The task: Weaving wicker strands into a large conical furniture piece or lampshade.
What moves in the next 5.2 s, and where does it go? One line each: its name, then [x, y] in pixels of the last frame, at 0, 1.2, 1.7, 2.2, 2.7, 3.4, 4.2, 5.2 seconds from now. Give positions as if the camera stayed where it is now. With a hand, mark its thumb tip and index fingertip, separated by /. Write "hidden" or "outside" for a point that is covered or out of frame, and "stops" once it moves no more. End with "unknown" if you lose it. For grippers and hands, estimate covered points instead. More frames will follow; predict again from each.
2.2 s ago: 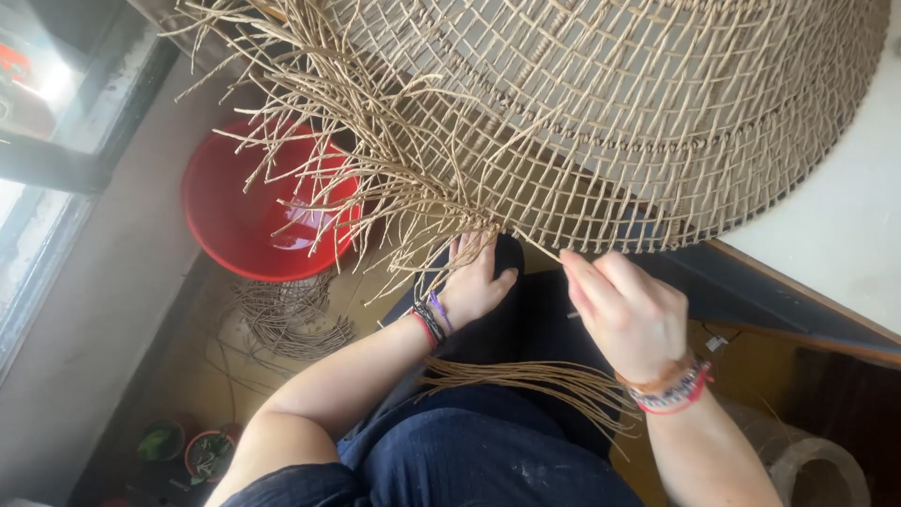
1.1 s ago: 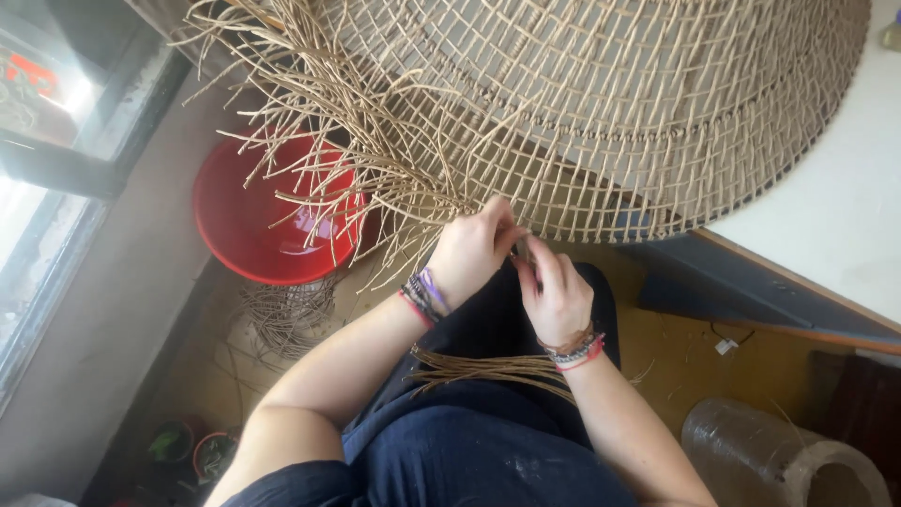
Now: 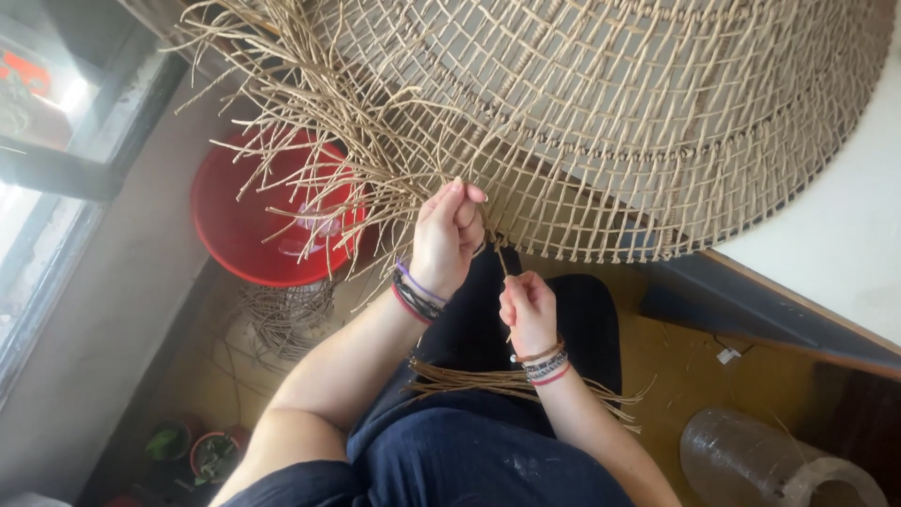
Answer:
thin tan wicker strand: [497, 251] [471, 273] [446, 240] hidden hidden hidden hidden hidden
thin tan wicker strand: hidden hidden hidden [538, 390] [539, 374] [595, 356] [536, 343] [573, 281]
left hand: [457, 183]/[480, 196] [452, 310]/[455, 335] [408, 224]/[419, 241] [472, 301]/[482, 275] [521, 368]/[519, 361] [542, 408]/[554, 404] [516, 299]/[536, 331] [500, 267]/[491, 242]
right hand: [508, 277]/[511, 287] [496, 217]/[508, 170] [513, 250]/[526, 212] [497, 378]/[496, 373] [518, 373]/[521, 369] [660, 296]/[649, 294] [555, 358]/[547, 359] [639, 324]/[635, 314]

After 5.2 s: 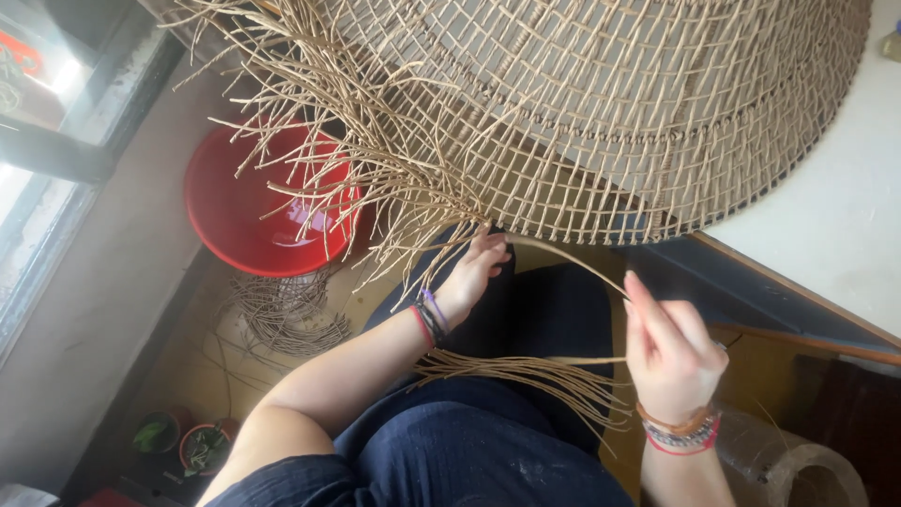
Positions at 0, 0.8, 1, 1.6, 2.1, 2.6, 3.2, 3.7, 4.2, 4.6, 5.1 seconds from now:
thin tan wicker strand: [570, 258] [496, 223] [505, 230] [518, 235] [506, 247] [498, 229] [482, 255] [482, 271] hidden hidden hidden
thin tan wicker strand: hidden hidden hidden hidden hidden hidden hidden hidden [564, 380] [550, 373] [659, 354]
left hand: [499, 246]/[489, 224] [504, 238]/[504, 249] [491, 275]/[499, 290] [520, 214]/[510, 210] [503, 263]/[493, 251] [479, 147]/[491, 166] [484, 271]/[497, 283] [387, 279]/[367, 284] [497, 306]/[486, 307] [508, 316]/[523, 317] [547, 382]/[570, 380]
right hand: [634, 295]/[631, 283] [501, 219]/[499, 201] [518, 262]/[517, 255] [518, 245]/[532, 232] [514, 251]/[503, 254] [502, 253]/[507, 268] [463, 326]/[472, 322] [488, 360]/[489, 360] [497, 374]/[503, 371] [541, 385]/[547, 377] [764, 288]/[735, 296]

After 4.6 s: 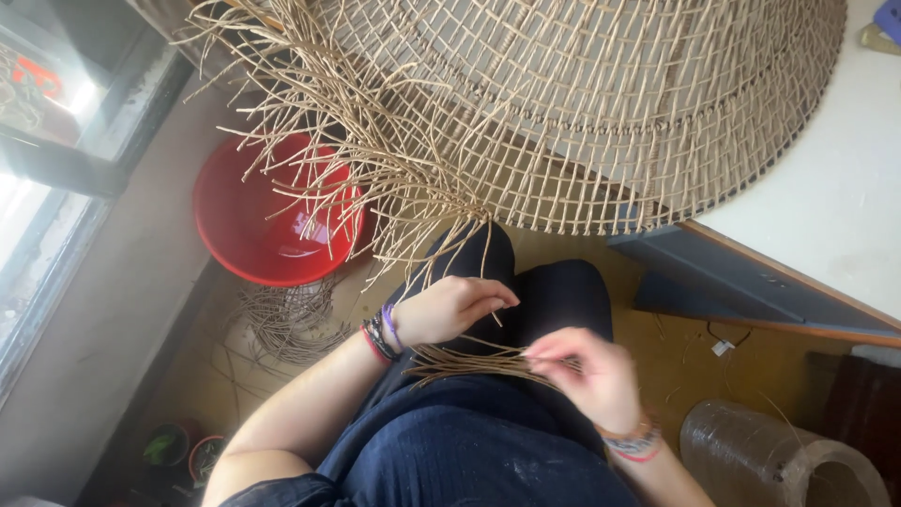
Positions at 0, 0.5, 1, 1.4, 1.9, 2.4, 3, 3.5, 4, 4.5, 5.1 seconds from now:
thin tan wicker strand: [542, 353] [644, 327] [532, 281] [541, 289] [547, 295] [620, 247] [524, 226] [503, 228] [513, 238] [503, 242] [494, 226]
left hand: [501, 302]/[516, 304] [537, 359]/[559, 355] [540, 279]/[560, 269] [555, 290]/[560, 301] [543, 265]/[554, 278] [506, 256]/[492, 226] [494, 256]/[484, 215] [487, 268]/[478, 287] [505, 238]/[505, 237] [502, 252]/[495, 235] [471, 172]/[483, 193]
right hand: [533, 365]/[539, 356] [741, 260]/[715, 269] [548, 299]/[542, 300] [555, 304]/[543, 313] [552, 322]/[544, 336] [659, 274]/[647, 256] [537, 227]/[538, 224] [512, 254]/[516, 240] [503, 257]/[518, 265] [510, 253]/[499, 250] [500, 246]/[503, 257]

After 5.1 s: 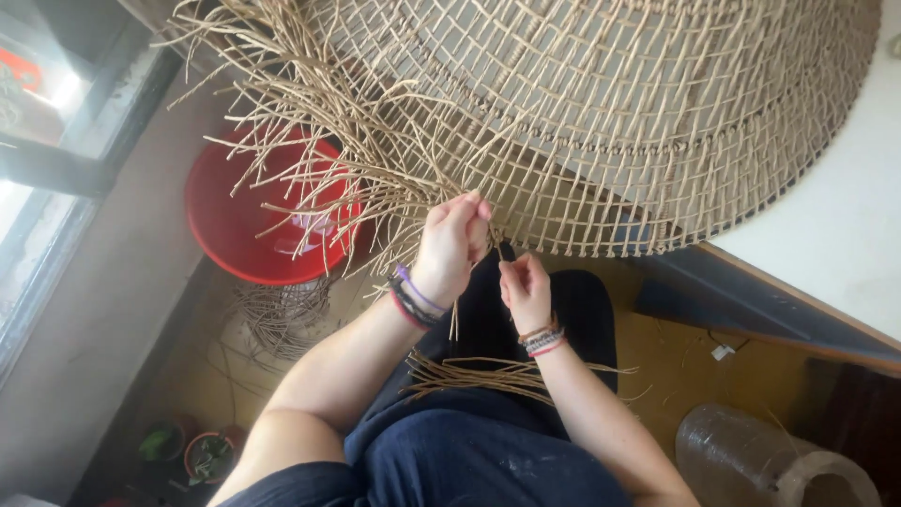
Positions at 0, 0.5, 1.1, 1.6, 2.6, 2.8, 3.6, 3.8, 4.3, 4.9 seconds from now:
thin tan wicker strand: [497, 245] [495, 274] [494, 269] [470, 257] hidden hidden hidden hidden hidden hidden
thin tan wicker strand: hidden hidden hidden hidden [528, 401] [611, 403] [557, 333] [561, 337] [564, 325] [573, 275]
left hand: [474, 193]/[486, 215] [478, 298]/[482, 308] [491, 289]/[491, 319] [459, 265]/[468, 289] [516, 322]/[533, 327] [548, 356]/[592, 337] [558, 329]/[583, 315] [570, 328]/[588, 337] [565, 299]/[584, 309] [514, 267]/[497, 227]
right hand: [503, 261]/[506, 273] [487, 327]/[483, 331] [495, 216]/[485, 175] [498, 229]/[472, 210] [534, 402]/[532, 398] [636, 389]/[624, 398] [574, 338]/[580, 343] [562, 348]/[566, 352] [582, 350]/[569, 358] [604, 300]/[598, 284]

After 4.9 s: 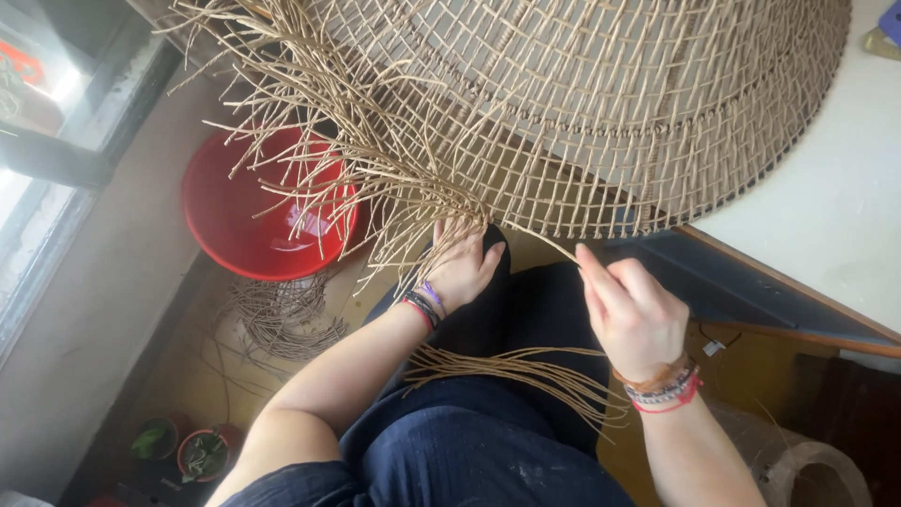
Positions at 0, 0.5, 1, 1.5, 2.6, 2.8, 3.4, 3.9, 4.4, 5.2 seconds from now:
thin tan wicker strand: [556, 248] [528, 233] [518, 222] [497, 222] [513, 242] [508, 240] [496, 233] [498, 233] [484, 251] [466, 218]
left hand: [501, 248]/[486, 210] [499, 251]/[486, 205] [502, 254]/[486, 209] [499, 239]/[494, 230] [515, 232]/[509, 226] [517, 228]/[512, 191] [469, 194]/[482, 211] [461, 166]/[475, 185] [480, 268]/[491, 267] [440, 201]/[449, 218]
right hand: [586, 272]/[580, 256] [556, 248]/[545, 237] [533, 237]/[532, 227] [506, 222]/[502, 208] [510, 256]/[527, 236] [516, 255]/[514, 245] [503, 255]/[507, 266] [504, 261]/[508, 275] [476, 309]/[478, 288] [499, 195]/[504, 148]

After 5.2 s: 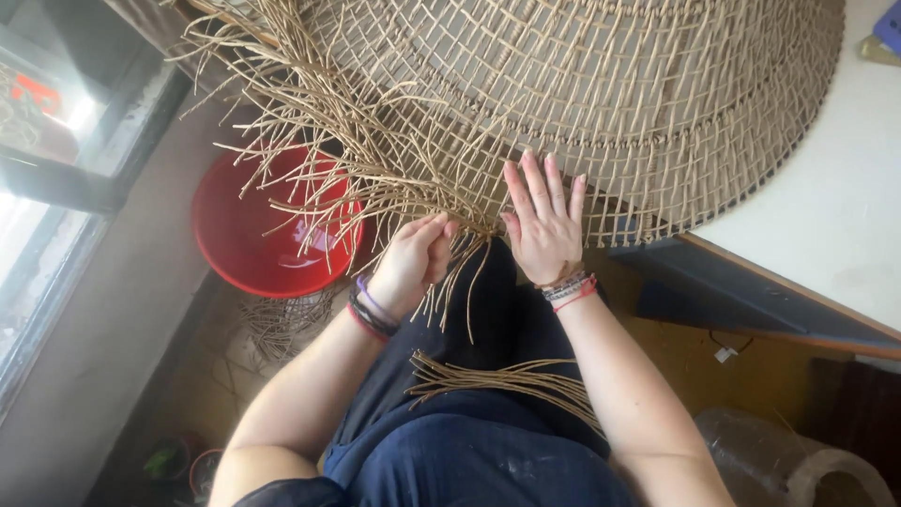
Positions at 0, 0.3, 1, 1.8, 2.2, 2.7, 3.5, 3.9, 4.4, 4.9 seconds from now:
thin tan wicker strand: hidden hidden [557, 365] [555, 338] [543, 307] [575, 303] [546, 259] [532, 248] [506, 237] [502, 276]
left hand: [444, 216]/[453, 233] [417, 243]/[424, 242] [461, 275]/[470, 277] [469, 266]/[505, 270] [537, 286]/[566, 292] [571, 280]/[586, 301] [504, 270]/[489, 234] [499, 273]/[489, 230] [506, 242]/[501, 257] [481, 338]/[472, 349]
right hand: [502, 209]/[506, 164] [495, 371]/[498, 361] [498, 391]/[503, 392] [609, 292]/[602, 306] [555, 330]/[549, 333] [589, 319]/[579, 329] [567, 275]/[562, 257] [547, 266]/[549, 247] [510, 239]/[513, 226] [509, 299]/[492, 285]

